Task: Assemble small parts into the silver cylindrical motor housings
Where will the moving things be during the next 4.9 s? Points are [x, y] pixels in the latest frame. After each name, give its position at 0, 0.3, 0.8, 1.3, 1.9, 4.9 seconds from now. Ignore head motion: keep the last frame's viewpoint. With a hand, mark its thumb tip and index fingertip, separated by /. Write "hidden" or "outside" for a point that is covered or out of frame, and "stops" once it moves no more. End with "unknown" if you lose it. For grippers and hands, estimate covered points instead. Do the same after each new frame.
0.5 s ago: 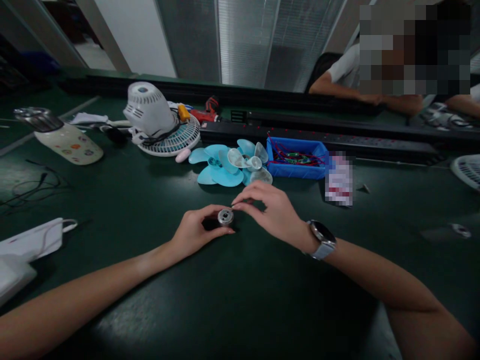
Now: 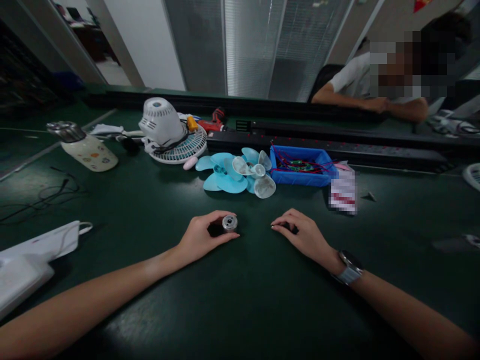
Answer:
silver cylindrical motor housing: [229, 223] [179, 183] [143, 177] stops
left hand: [235, 237]/[236, 217] [191, 191]/[181, 176] [182, 182]/[146, 161] [270, 238]/[286, 239] [136, 163]/[139, 150] unknown
right hand: [275, 228]/[271, 225] [274, 231]/[270, 222] [283, 216]/[277, 212] [291, 208]/[283, 209] [292, 207]/[285, 206] unknown

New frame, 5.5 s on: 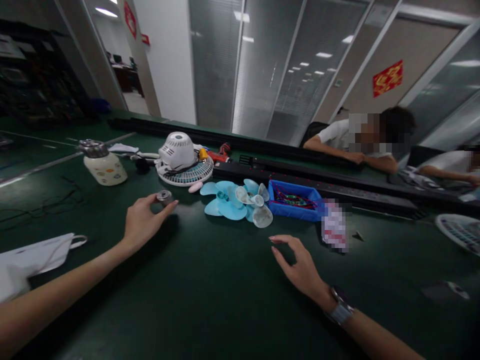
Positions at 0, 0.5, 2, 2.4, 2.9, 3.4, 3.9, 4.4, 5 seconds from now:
silver cylindrical motor housing: [166, 199] [242, 252] [158, 200] [164, 198] [164, 198] [164, 198] [164, 198] [161, 195] [235, 249]
left hand: [178, 204]/[169, 199] [245, 265]/[245, 248] [171, 200]/[159, 200] [211, 221]/[205, 199] [252, 256]/[264, 257] [156, 187]/[155, 183] [153, 188]/[152, 186] [163, 197]/[156, 181] [238, 264]/[240, 229]
right hand: [276, 251]/[272, 240] [250, 257]/[246, 244] [266, 265]/[263, 255] [273, 251]/[269, 240] [281, 240]/[276, 238] [280, 241]/[276, 237] [279, 241]/[276, 237] [280, 241]/[276, 237] [276, 243]/[272, 240]

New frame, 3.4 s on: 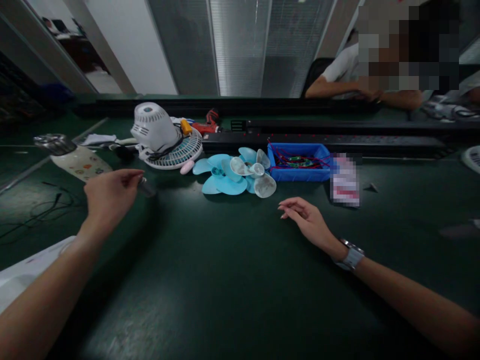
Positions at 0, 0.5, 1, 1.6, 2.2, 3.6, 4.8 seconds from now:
silver cylindrical motor housing: [147, 186] [147, 186] [144, 184] [235, 227] [234, 229] [141, 189] [141, 189]
left hand: [139, 176]/[138, 172] [135, 177]/[136, 175] [152, 185]/[140, 169] [242, 239]/[239, 204] [241, 243]/[234, 214] [270, 234]/[278, 227] [133, 181]/[129, 179]
right hand: [285, 208]/[280, 205] [285, 208]/[281, 205] [285, 208]/[281, 204] [281, 211]/[277, 209] [238, 222]/[236, 222] [284, 211]/[275, 211] [282, 211]/[276, 209]

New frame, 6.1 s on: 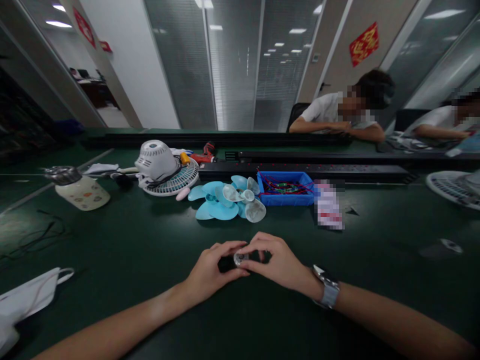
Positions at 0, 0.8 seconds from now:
left hand: [244, 275]/[244, 244] [234, 265]/[233, 243]
right hand: [242, 266]/[238, 255] [263, 266]/[262, 265]

